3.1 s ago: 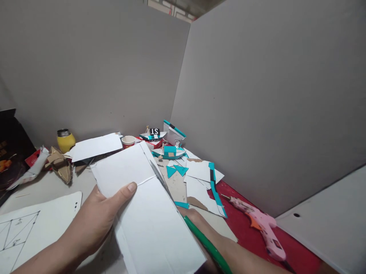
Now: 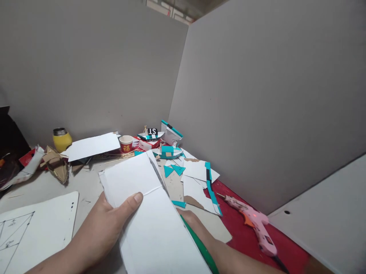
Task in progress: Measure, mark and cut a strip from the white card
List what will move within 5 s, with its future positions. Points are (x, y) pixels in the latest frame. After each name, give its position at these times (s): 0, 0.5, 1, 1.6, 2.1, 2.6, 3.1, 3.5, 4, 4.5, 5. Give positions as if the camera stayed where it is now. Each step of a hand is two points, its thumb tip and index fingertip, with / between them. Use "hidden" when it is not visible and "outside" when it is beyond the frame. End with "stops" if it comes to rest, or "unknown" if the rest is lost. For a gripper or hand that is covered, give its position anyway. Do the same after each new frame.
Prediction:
white card: (152, 217) (153, 220) (152, 226) (133, 214) (130, 215) (144, 249) (150, 240) (155, 222) (148, 176) (144, 187) (147, 199)
large green and orange scissors: (184, 225) (185, 223) (184, 211) (175, 197) (173, 195) (203, 195) stops
left hand: (145, 191)/(140, 182) (145, 195)/(139, 184) (153, 207)/(151, 193) (138, 187)/(138, 190) (132, 179)/(134, 180) unknown
right hand: (164, 240)/(155, 229) (162, 243)/(155, 230) (167, 207)/(167, 230) (172, 195)/(178, 200) (174, 196)/(178, 196) (169, 205)/(169, 218) (172, 195)/(179, 209) (180, 185)/(181, 198) (178, 190)/(171, 184) (176, 198)/(171, 199) (169, 211)/(165, 223)

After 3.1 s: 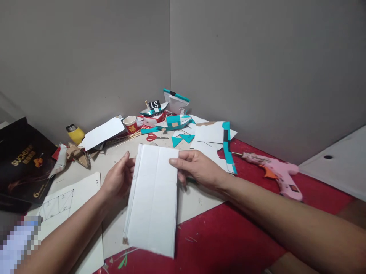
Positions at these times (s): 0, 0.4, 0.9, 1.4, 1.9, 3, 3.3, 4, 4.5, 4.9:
white card: (153, 198) (156, 185) (145, 148) (144, 158) (147, 167) (107, 151) (108, 175) (144, 236) (140, 234) (127, 229)
long teal card strip: (166, 214) (166, 214) (166, 214) (166, 214) (166, 214) (178, 208) (191, 214) (204, 145) stops
red pencil: hidden hidden hidden hidden hidden (147, 160) (147, 160) (147, 160) (141, 166) (149, 127)
left hand: (135, 153)/(146, 161) (145, 162)/(148, 168) (140, 158)/(142, 155) (126, 152)/(130, 149) (139, 158)/(139, 154) (100, 136)/(102, 136) (101, 158)/(102, 158) (133, 219)/(123, 193) (129, 223)/(123, 195) (116, 221)/(110, 198)
right hand: (168, 160)/(179, 171) (173, 150)/(178, 162) (172, 155)/(169, 151) (171, 162)/(169, 164) (163, 174)/(166, 184) (174, 223)/(178, 229) (177, 219)/(180, 225) (166, 165)/(165, 166) (146, 166)/(143, 160) (153, 136)/(147, 140)

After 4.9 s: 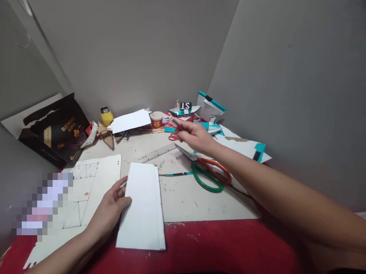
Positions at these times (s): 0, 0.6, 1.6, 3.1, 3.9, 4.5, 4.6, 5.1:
white card: (142, 205) (131, 205) (142, 197) (147, 197) stops
thin teal and black offcut: (176, 174) (165, 173) hidden hidden hidden hidden hidden hidden
red pencil: (178, 126) (178, 173) (223, 120) (181, 113) (176, 164) (173, 165) (172, 164) (165, 157)
clear plastic ruler: (157, 153) (157, 153) (157, 153) (163, 102) (158, 168) (144, 176) (144, 175) (129, 168)
left hand: (134, 197)/(129, 177) (127, 193)/(120, 178) (135, 187)/(127, 172) (146, 198)/(140, 172) (138, 180)/(128, 157) (122, 168)/(126, 168) (119, 167)/(125, 169) (100, 162)/(102, 159)
right hand: (181, 135)/(173, 137) (188, 172)/(186, 174) (216, 124)/(211, 120) (168, 121)/(173, 121) (165, 171)/(173, 181) (163, 176)/(167, 183) (161, 175)/(163, 181) (149, 167)/(154, 171)

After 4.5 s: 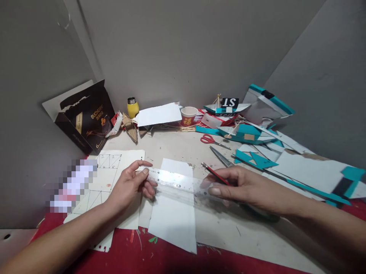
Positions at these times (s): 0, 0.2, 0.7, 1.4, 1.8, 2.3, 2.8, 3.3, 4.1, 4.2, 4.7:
red pencil: (218, 176) (215, 173) (206, 163) (214, 152) (212, 150) (236, 137) (172, 159) (150, 148) (144, 141) (143, 143) (142, 148)
clear plastic ruler: (180, 183) (180, 182) (163, 169) (177, 157) (178, 161) (190, 167) (148, 151) (124, 159) stops
left hand: (150, 166)/(152, 166) (146, 165)/(150, 166) (126, 156)/(127, 152) (155, 150)/(153, 136) (152, 149)/(153, 149) (169, 162)/(169, 164) (150, 151)/(150, 158) (150, 181)/(154, 188) (142, 171)/(128, 153) (140, 170)/(127, 154) (132, 170)/(128, 161)
right hand: (207, 190)/(206, 196) (203, 186)/(200, 192) (189, 174)/(188, 178) (200, 159)/(206, 165) (199, 156)/(205, 161) (211, 136)/(216, 142) (156, 168)/(154, 163) (138, 158)/(138, 154) (138, 149)/(136, 150) (138, 150)/(136, 151) (136, 155)/(136, 155)

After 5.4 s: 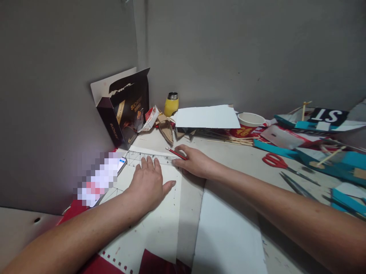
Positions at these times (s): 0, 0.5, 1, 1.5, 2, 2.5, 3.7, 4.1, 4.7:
red pencil: (178, 154) (181, 157) (182, 160) (181, 159) (180, 157) (185, 152) outside outside outside
clear plastic ruler: (153, 159) (154, 159) (155, 160) (155, 160) (155, 159) (161, 152) (283, 221) (280, 223) (270, 214)
left hand: (170, 181)/(161, 165) (171, 181)/(155, 159) (171, 181)/(155, 159) (171, 182)/(159, 162) (169, 183)/(162, 167) (175, 182)/(162, 158) outside/(245, 260) outside (248, 263)/(235, 208)
right hand: (174, 161)/(174, 151) (180, 166)/(173, 156) (181, 167)/(173, 160) (180, 166)/(178, 161) (179, 165)/(181, 161) (178, 165)/(188, 161) outside outside/(348, 249) (361, 257)/(338, 227)

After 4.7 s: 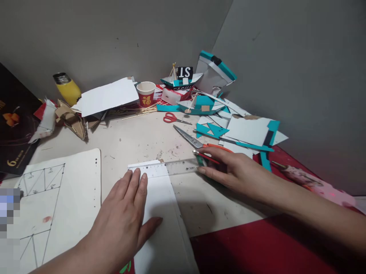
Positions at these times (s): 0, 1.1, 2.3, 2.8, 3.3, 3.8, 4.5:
red pencil: (210, 158) (236, 148) (188, 169) (188, 169) (187, 170) (258, 127) (162, 136)
right hand: (201, 168)/(195, 154) (230, 155)/(222, 144) (188, 170)/(179, 160) (187, 168)/(178, 160) (187, 167)/(178, 160) (217, 115)/(185, 137) (144, 145)/(153, 152)

